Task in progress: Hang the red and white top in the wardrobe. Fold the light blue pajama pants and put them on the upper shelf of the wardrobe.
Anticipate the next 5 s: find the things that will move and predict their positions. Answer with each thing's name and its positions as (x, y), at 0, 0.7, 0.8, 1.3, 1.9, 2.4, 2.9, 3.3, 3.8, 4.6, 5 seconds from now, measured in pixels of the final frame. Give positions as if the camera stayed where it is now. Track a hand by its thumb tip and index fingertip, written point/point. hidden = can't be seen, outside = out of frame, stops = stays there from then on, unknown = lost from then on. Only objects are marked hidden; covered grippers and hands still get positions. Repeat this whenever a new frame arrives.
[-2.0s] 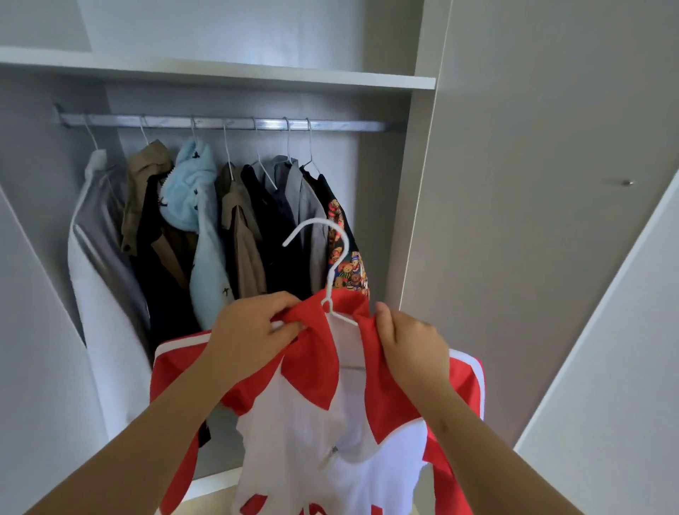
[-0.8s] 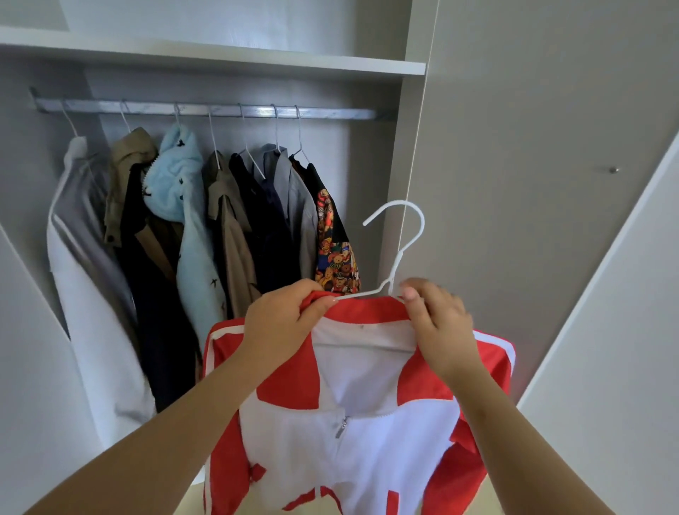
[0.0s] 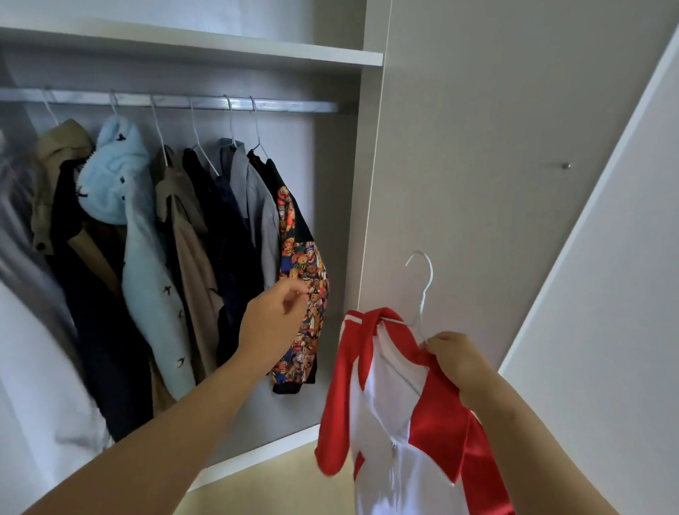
red and white top on a white hanger: (408, 425) (364, 302) (359, 289) (337, 235) (322, 227) (323, 237) (314, 249) (314, 249) hidden hidden hidden
black jacket with colorful patterned sleeves: (301, 271) (290, 265) (292, 259) (287, 242) (296, 246) (297, 266) (281, 279) (281, 279) hidden hidden hidden
left hand: (305, 294)/(311, 292) (299, 201)/(306, 197) (304, 197)/(305, 193) (282, 170)/(272, 178) (274, 162)/(273, 155) (268, 174)/(271, 172) (310, 268)/(313, 268) (389, 382)/(389, 388) outside unknown
right hand: (424, 352)/(417, 357) (364, 236)/(356, 234) (355, 224)/(346, 221) (316, 159)/(314, 162) (292, 156)/(289, 157) (308, 177)/(307, 176) (340, 287)/(333, 282) (427, 447)/(419, 440) outside unknown

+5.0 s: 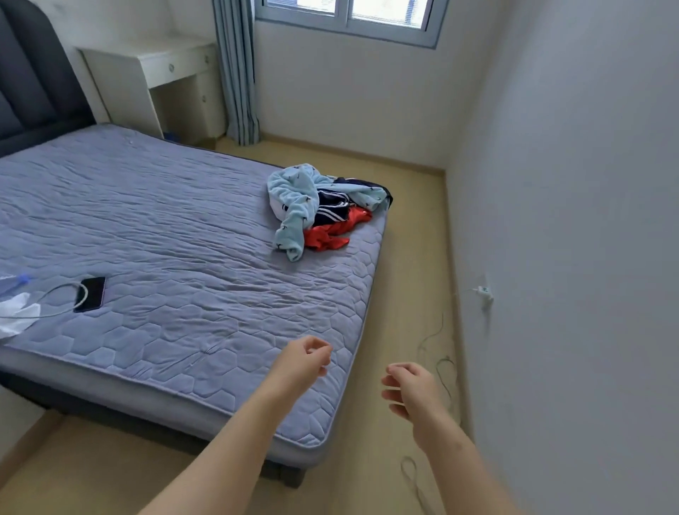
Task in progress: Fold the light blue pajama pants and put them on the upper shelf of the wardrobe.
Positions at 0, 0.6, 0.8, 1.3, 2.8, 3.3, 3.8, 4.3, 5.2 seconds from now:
light blue pajama pants: (297, 199) (297, 199) (297, 199) (297, 199) (297, 199) (296, 200) (325, 168) (351, 163) (337, 146)
left hand: (329, 345)/(334, 350) (419, 240)/(423, 242) (432, 213)/(435, 215) (399, 172)/(403, 172) (332, 173)/(332, 172) (318, 193)/(310, 195) (341, 152)/(341, 144) (356, 115)/(355, 118) unknown
right hand: (388, 371)/(385, 374) (448, 261)/(447, 259) (460, 236)/(461, 233) (424, 181)/(424, 179) (347, 167)/(346, 168) (344, 182)/(343, 182) (344, 143)/(345, 158) (348, 126)/(346, 124) unknown

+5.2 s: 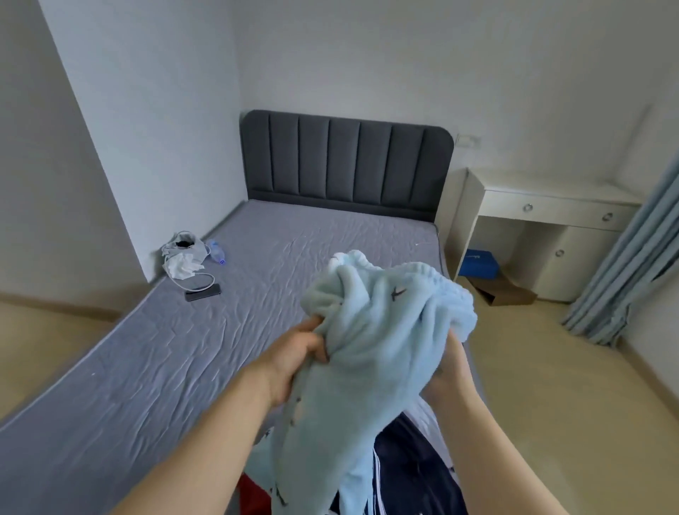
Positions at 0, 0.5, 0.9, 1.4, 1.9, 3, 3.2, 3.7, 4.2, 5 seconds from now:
light blue pajama pants: (371, 430) (363, 393) (358, 401) (353, 416) (360, 436) (336, 424) (336, 415) (373, 239) (355, 101) (366, 15)

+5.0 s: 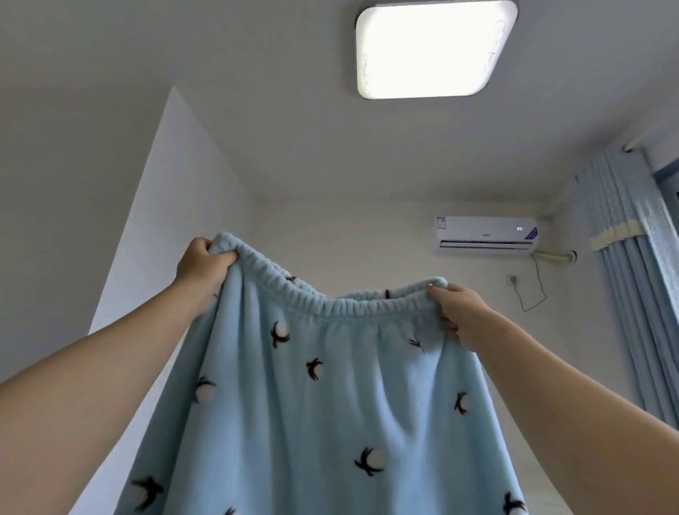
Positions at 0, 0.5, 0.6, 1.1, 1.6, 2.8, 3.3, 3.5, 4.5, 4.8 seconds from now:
light blue pajama pants: (324, 409) (329, 434) (329, 442) outside outside outside outside outside outside outside
left hand: (233, 247)/(223, 250) (231, 278)/(232, 270) (251, 287)/(253, 307) (221, 404)/(213, 422) (242, 387)/(241, 383) (261, 391)/(261, 356) (243, 396)/(251, 361) (224, 405)/(242, 376) (163, 479)/(166, 467) (137, 489)/(137, 498)
right hand: (426, 289)/(419, 293) (431, 311)/(424, 331) (421, 315)/(408, 346) (402, 416)/(402, 437) (351, 382)/(356, 386) (307, 385)/(304, 380) (299, 461)/(303, 447) (305, 439)/(323, 423) (273, 429)/(253, 448) (214, 480)/(221, 480)

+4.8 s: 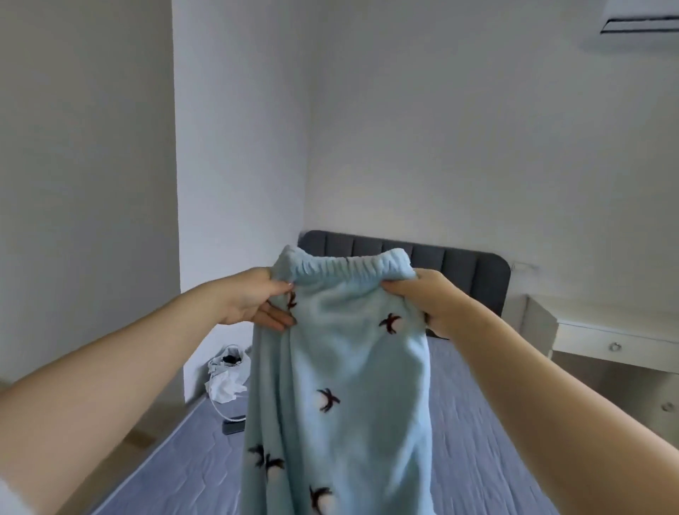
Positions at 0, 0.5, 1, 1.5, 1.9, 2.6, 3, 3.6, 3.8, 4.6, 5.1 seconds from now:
light blue pajama pants: (342, 388) (258, 261) (210, 278) (242, 347) (208, 260) outside outside outside outside outside outside
left hand: (294, 286)/(296, 294) (252, 142)/(248, 144) (178, 132)/(184, 124) (234, 220)/(242, 223) (185, 117)/(184, 111) (149, 503)/(161, 508) outside outside outside outside outside
right hand: (378, 287)/(381, 288) (349, 145)/(346, 132) (288, 136)/(283, 147) (334, 230)/(342, 229) (323, 116)/(324, 109) outside outside outside outside outside outside

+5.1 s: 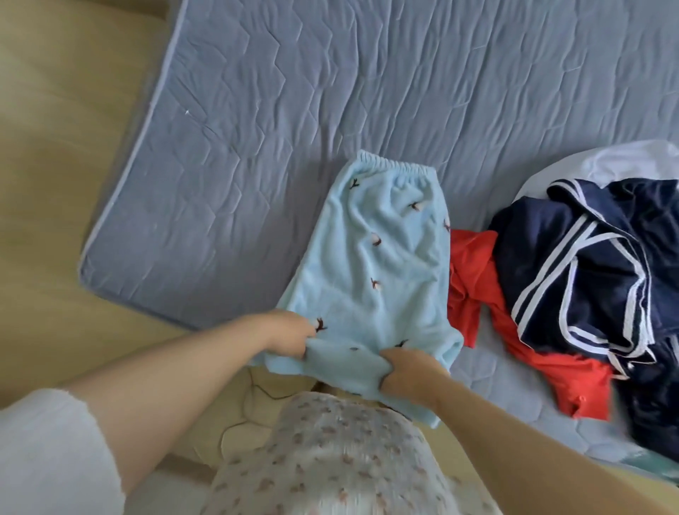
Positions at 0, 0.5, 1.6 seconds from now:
light blue pajama pants: (371, 287) (380, 275) (384, 236)
left hand: (302, 351)/(309, 342) (332, 247)/(342, 249) (353, 237)/(337, 226)
right hand: (383, 379)/(373, 367) (415, 279)/(424, 273) (408, 261)/(437, 266)

